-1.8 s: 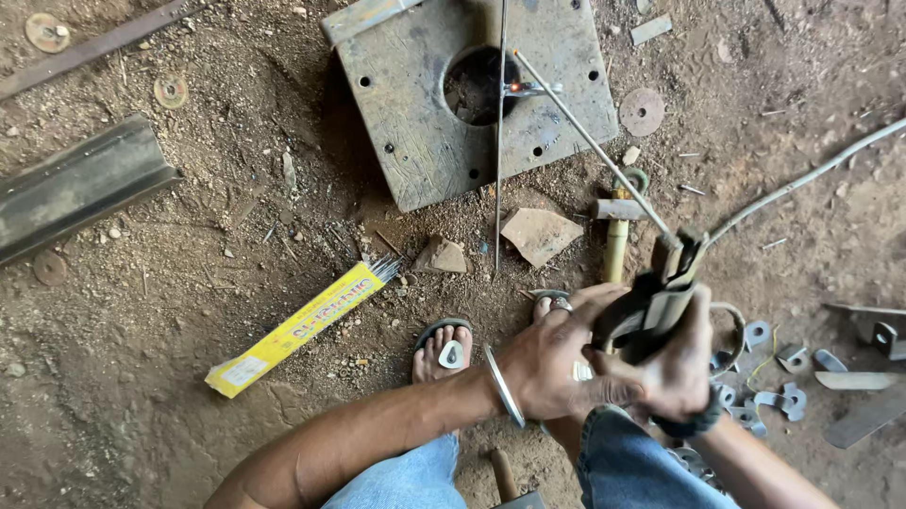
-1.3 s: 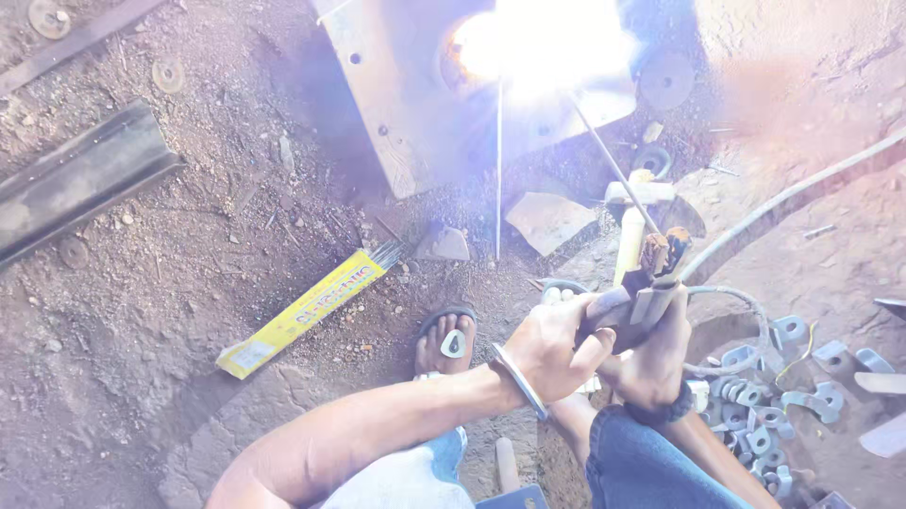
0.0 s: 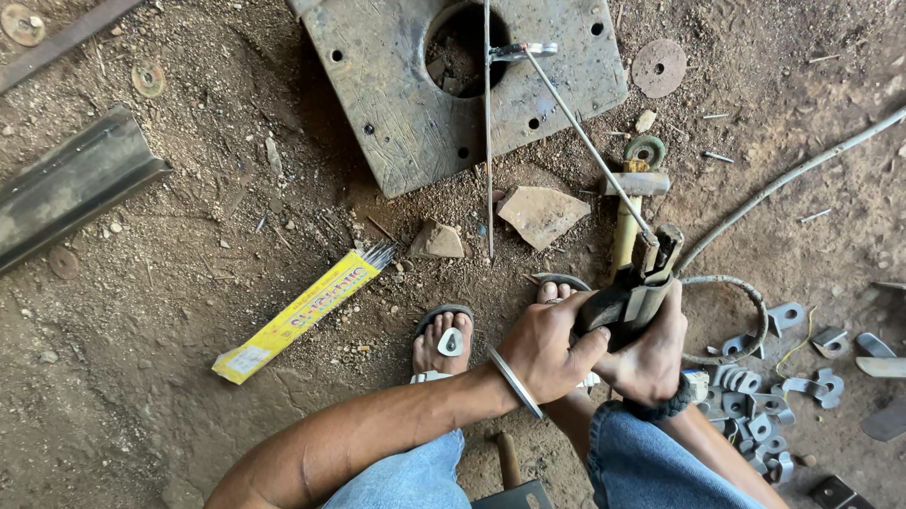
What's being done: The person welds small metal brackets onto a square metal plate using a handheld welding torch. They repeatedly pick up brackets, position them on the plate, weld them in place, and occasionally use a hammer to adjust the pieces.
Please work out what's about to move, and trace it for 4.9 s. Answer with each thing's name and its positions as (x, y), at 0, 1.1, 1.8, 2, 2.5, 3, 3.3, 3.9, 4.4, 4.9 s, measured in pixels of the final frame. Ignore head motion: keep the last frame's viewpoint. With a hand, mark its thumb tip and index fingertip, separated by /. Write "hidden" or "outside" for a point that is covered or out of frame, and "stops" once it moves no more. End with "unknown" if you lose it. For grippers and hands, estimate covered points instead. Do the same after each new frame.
black welding electrode holder with rod: (646, 294) (650, 291) (646, 292) (649, 292) (644, 291) (644, 288) (648, 285) (652, 290) (713, 304) (728, 316)
long flat steel bar with bracket: (488, 92) (488, 92) (488, 92) (488, 92) (488, 92) (488, 92) (488, 92) (488, 92) (528, 77) (577, 102)
left hand: (605, 333)/(604, 301) (605, 332)/(619, 295) (601, 332)/(605, 300) (605, 330)/(608, 287) (600, 331)/(608, 292) (600, 326)/(599, 296) (599, 324)/(612, 282) (597, 333)/(608, 293) (528, 186)/(521, 183) (542, 221)/(527, 220)
right hand: (578, 333)/(632, 286) (674, 275)/(611, 288) (585, 320)/(624, 280) (599, 317)/(625, 281) (576, 325)/(624, 286) (573, 332)/(628, 284) (584, 321)/(629, 279) (574, 335)/(634, 283) (607, 336)/(702, 289) (609, 338)/(694, 309)

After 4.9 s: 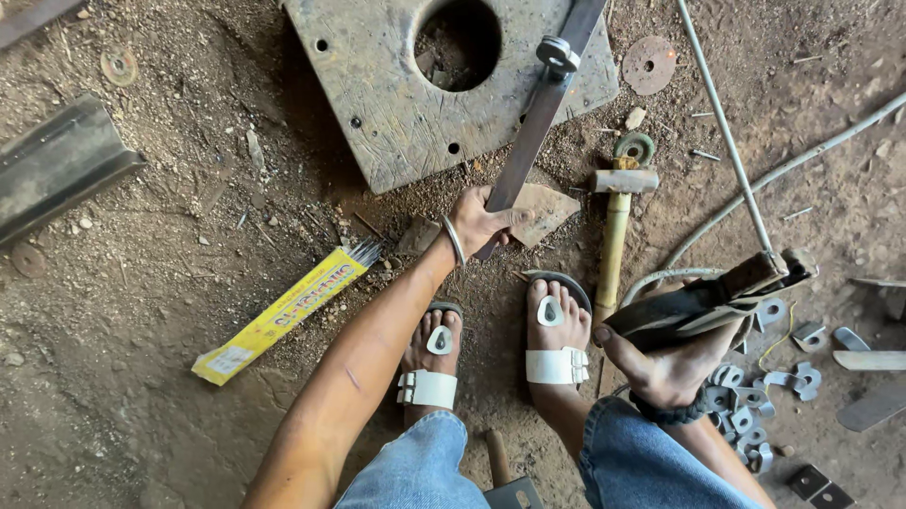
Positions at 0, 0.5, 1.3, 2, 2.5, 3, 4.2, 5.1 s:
black welding electrode holder with rod: (719, 300) (690, 303) (626, 287) (614, 284) (614, 279) (617, 283) (613, 275) (613, 275)
long flat steel bar with bracket: (549, 92) (548, 87) (461, 96) stops
left hand: (530, 214)/(516, 215) (509, 204)/(511, 207) (544, 318)/(561, 280) (583, 357)/(590, 320) (582, 353)/(594, 307) (587, 358)/(595, 305) (582, 353)/(592, 301) (580, 348)/(591, 300)
right hand: (602, 328)/(684, 295) (602, 344)/(668, 289) (562, 335)/(612, 276) (561, 319)/(607, 269) (558, 322)/(609, 264) (563, 318)/(605, 266) (552, 321)/(593, 268) (555, 315)/(603, 264)

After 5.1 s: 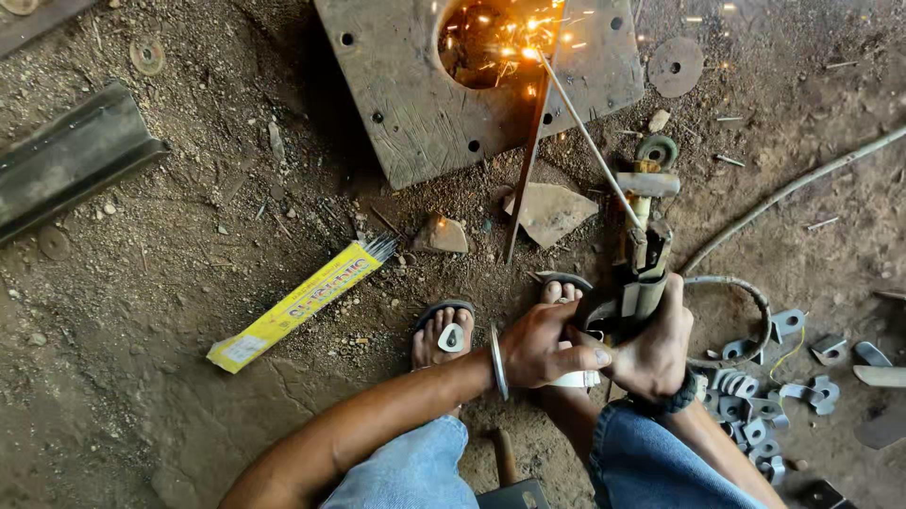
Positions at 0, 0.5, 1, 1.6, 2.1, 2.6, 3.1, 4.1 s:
black welding electrode holder with rod: (641, 290) (641, 288) (639, 286) (635, 285) (634, 284) (543, 258) (477, 275) (477, 273)
left hand: (601, 359)/(612, 312) (600, 356)/(616, 298) (599, 356)/(607, 320) (591, 354)/(605, 303) (592, 355)/(606, 311) (588, 334)/(541, 248) (525, 308)/(478, 265) (520, 306)/(475, 272)
right hand: (577, 323)/(633, 278) (572, 326)/(630, 277) (576, 319)/(635, 280) (570, 319)/(625, 281) (567, 323)/(622, 278) (559, 308)/(568, 257) (493, 337)/(482, 280) (492, 342)/(480, 285)

